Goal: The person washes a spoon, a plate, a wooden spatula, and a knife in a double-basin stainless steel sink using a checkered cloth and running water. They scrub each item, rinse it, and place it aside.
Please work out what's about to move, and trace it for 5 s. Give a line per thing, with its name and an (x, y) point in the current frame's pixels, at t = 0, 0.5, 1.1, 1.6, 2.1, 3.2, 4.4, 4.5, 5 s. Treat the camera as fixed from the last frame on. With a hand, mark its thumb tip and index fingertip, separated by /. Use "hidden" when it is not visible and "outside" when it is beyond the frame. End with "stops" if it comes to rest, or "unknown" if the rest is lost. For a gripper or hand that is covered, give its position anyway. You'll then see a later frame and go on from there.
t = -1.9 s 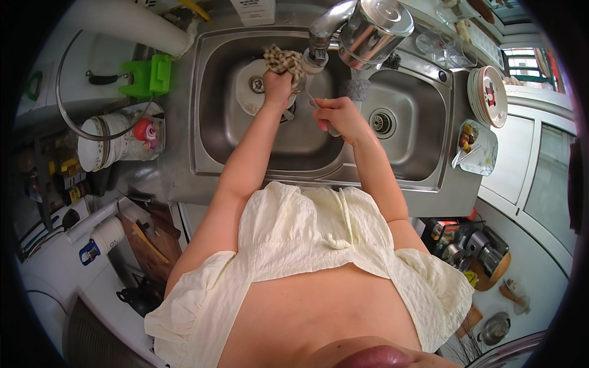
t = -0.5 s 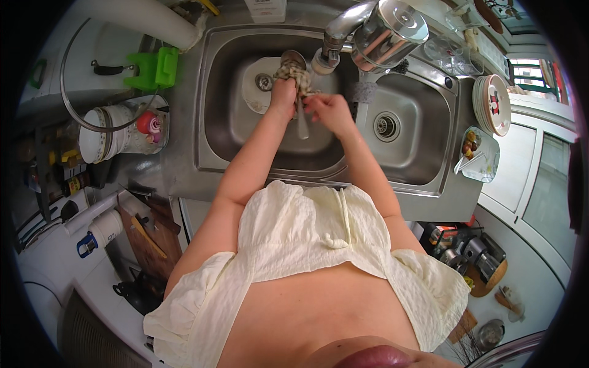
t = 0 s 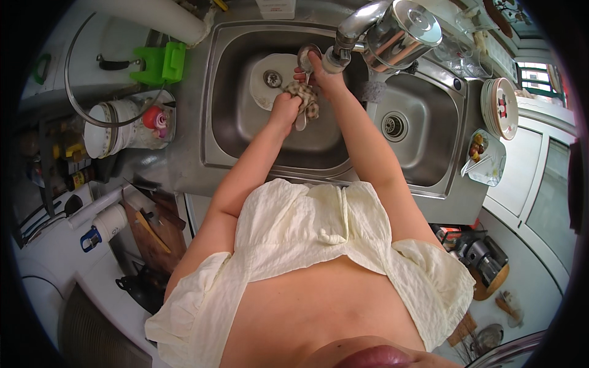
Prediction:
checkered cloth: (305, 97) (268, 125) (234, 106) (274, 94) (323, 75) (303, 74) (311, 68) (316, 71) (299, 57)
large steel spoon: (306, 85) (315, 95) (314, 112) (339, 105) (359, 127) (338, 118) (339, 117) (339, 116) (354, 117)
small steel spoon: (279, 86) (279, 86) (288, 85) (312, 83) (343, 97) (328, 95) (328, 93) (331, 92) (338, 95)
left hand: (302, 98)/(310, 94) (257, 111)/(275, 108) (214, 101)/(235, 89) (262, 83)/(280, 81) (320, 68)/(327, 63) (300, 73)/(309, 77) (308, 69)/(318, 68) (315, 72)/(325, 68) (305, 59)/(310, 57)
right hand: (311, 53)/(306, 57) (302, 74)/(305, 70) (301, 105)/(303, 103) (330, 101)/(329, 103) (348, 121)/(343, 105) (329, 119)/(326, 105) (330, 115)/(324, 102) (331, 110)/(324, 99) (343, 118)/(337, 105)

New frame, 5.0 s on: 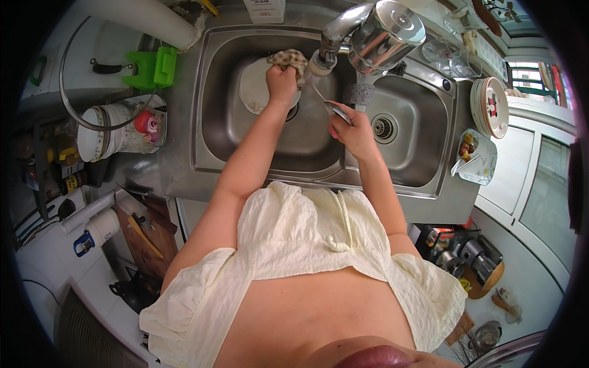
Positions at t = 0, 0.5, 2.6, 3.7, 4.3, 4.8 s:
checkered cloth: (289, 61) (308, 79) (289, 80) (306, 72) (316, 81) (296, 80)
large steel spoon: (342, 120) (316, 125) (308, 106) (350, 106) (371, 98) (362, 105)
small steel spoon: (319, 95) (309, 97) (306, 110) (339, 116) (357, 108) (352, 114)
left hand: (294, 63)/(299, 61) (303, 79)/(314, 78) (281, 92)/(286, 89) (308, 64)/(313, 67) (315, 63)/(325, 62) (294, 61)/(298, 80)
right hand: (332, 120)/(325, 107) (309, 116)/(308, 103) (304, 74)/(306, 67) (352, 84)/(354, 81) (381, 77)/(382, 75) (371, 76)/(373, 71)

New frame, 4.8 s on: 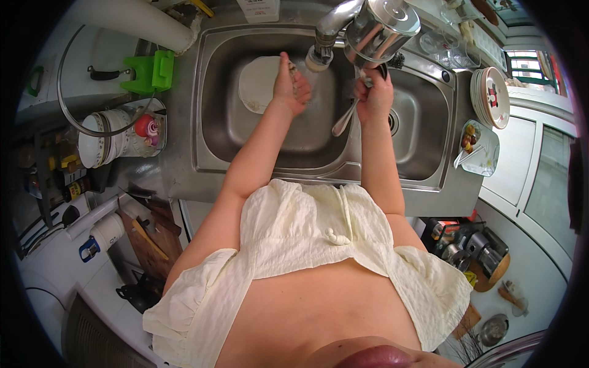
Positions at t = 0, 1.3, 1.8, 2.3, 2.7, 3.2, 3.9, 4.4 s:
checkered cloth: (294, 77) (292, 106) (275, 108) (280, 99) (274, 99) (260, 78) (258, 78) (264, 88)
large steel spoon: (361, 99) (321, 117) (316, 111) (310, 125) (302, 128) (282, 103) (279, 99) (274, 109)
small steel spoon: (352, 109) (324, 128) (314, 123) (314, 133) (306, 131) (285, 107) (280, 113) (276, 116)
left hand: (291, 59)/(295, 77) (277, 107)/(278, 98) (255, 100)/(258, 92) (294, 106)/(292, 90) (272, 89)/(271, 75) (259, 78)/(266, 77) (256, 74)/(264, 69) (264, 88)/(276, 79)
right hand: (368, 70)/(370, 65) (304, 100)/(308, 87) (314, 91)/(308, 87) (298, 97)/(293, 99) (300, 125)/(299, 134) (288, 114)/(285, 125) (290, 113)/(290, 124) (293, 104)/(291, 105)

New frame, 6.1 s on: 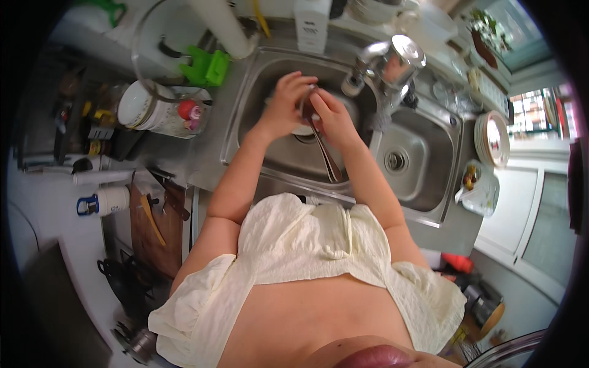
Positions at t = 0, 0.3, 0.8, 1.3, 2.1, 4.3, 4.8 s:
checkered cloth: hidden (303, 142) (301, 138) (266, 138) (284, 141) (199, 193) (225, 174)
large steel spoon: (320, 138) (307, 151) hidden hidden hidden hidden hidden
small steel spoon: (323, 144) (306, 160) (45, 72) hidden hidden hidden hidden
left hand: (309, 102)/(311, 80) (290, 118)/(289, 98) unknown
right hand: (314, 96)/(303, 94) (301, 103)/(303, 109) (310, 100)/(309, 117) (290, 109)/(291, 123) (293, 113)/(294, 127) (194, 326)/(160, 300) (170, 352)/(127, 303)

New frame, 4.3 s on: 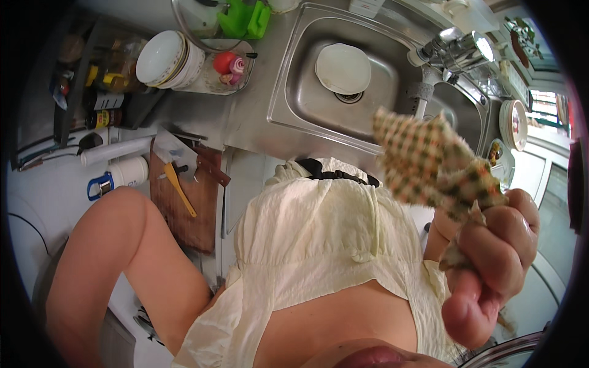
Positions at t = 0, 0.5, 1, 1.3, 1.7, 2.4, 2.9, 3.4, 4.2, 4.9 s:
checkered cloth: (433, 166) (475, 152) (412, 136) (415, 134) (413, 141) (415, 131) (451, 81) hidden hidden (386, 68)
white plate: (343, 69) (343, 69) (343, 69) (344, 69) (338, 72) (339, 76) (363, 68) (382, 72) (386, 71) (378, 77)
right hand: (436, 307)/(456, 295) (468, 332)/(487, 310) (456, 118)/(455, 104) (431, 124)/(427, 120) (431, 136)/(430, 133) (414, 139)/(422, 136) (448, 82)/(458, 74) (444, 59)/(447, 69) (440, 76)/(450, 73) (392, 83)/(399, 78)

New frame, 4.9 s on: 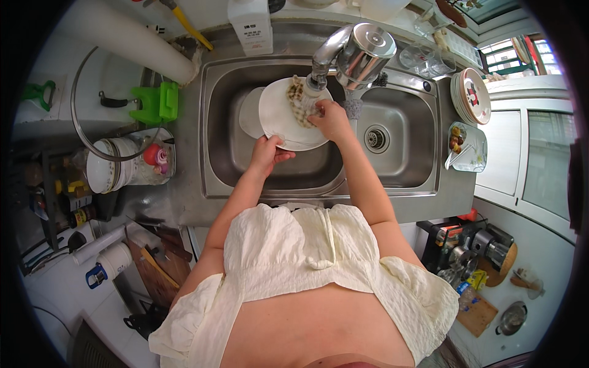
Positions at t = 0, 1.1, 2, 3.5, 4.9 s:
checkered cloth: (302, 101) (301, 108) (284, 110) (295, 107) (299, 127)
white plate: (295, 114) (307, 121) (287, 113) (288, 117) (300, 112)
left hand: (280, 140)/(286, 138) (285, 144)/(291, 141) (273, 141)/(280, 140) (309, 117)/(307, 94) (309, 137)/(300, 114)
right hand: (311, 115)/(319, 105) (287, 124)/(282, 118) (316, 115)/(319, 116) (325, 110)/(312, 104) (331, 111)/(325, 104)

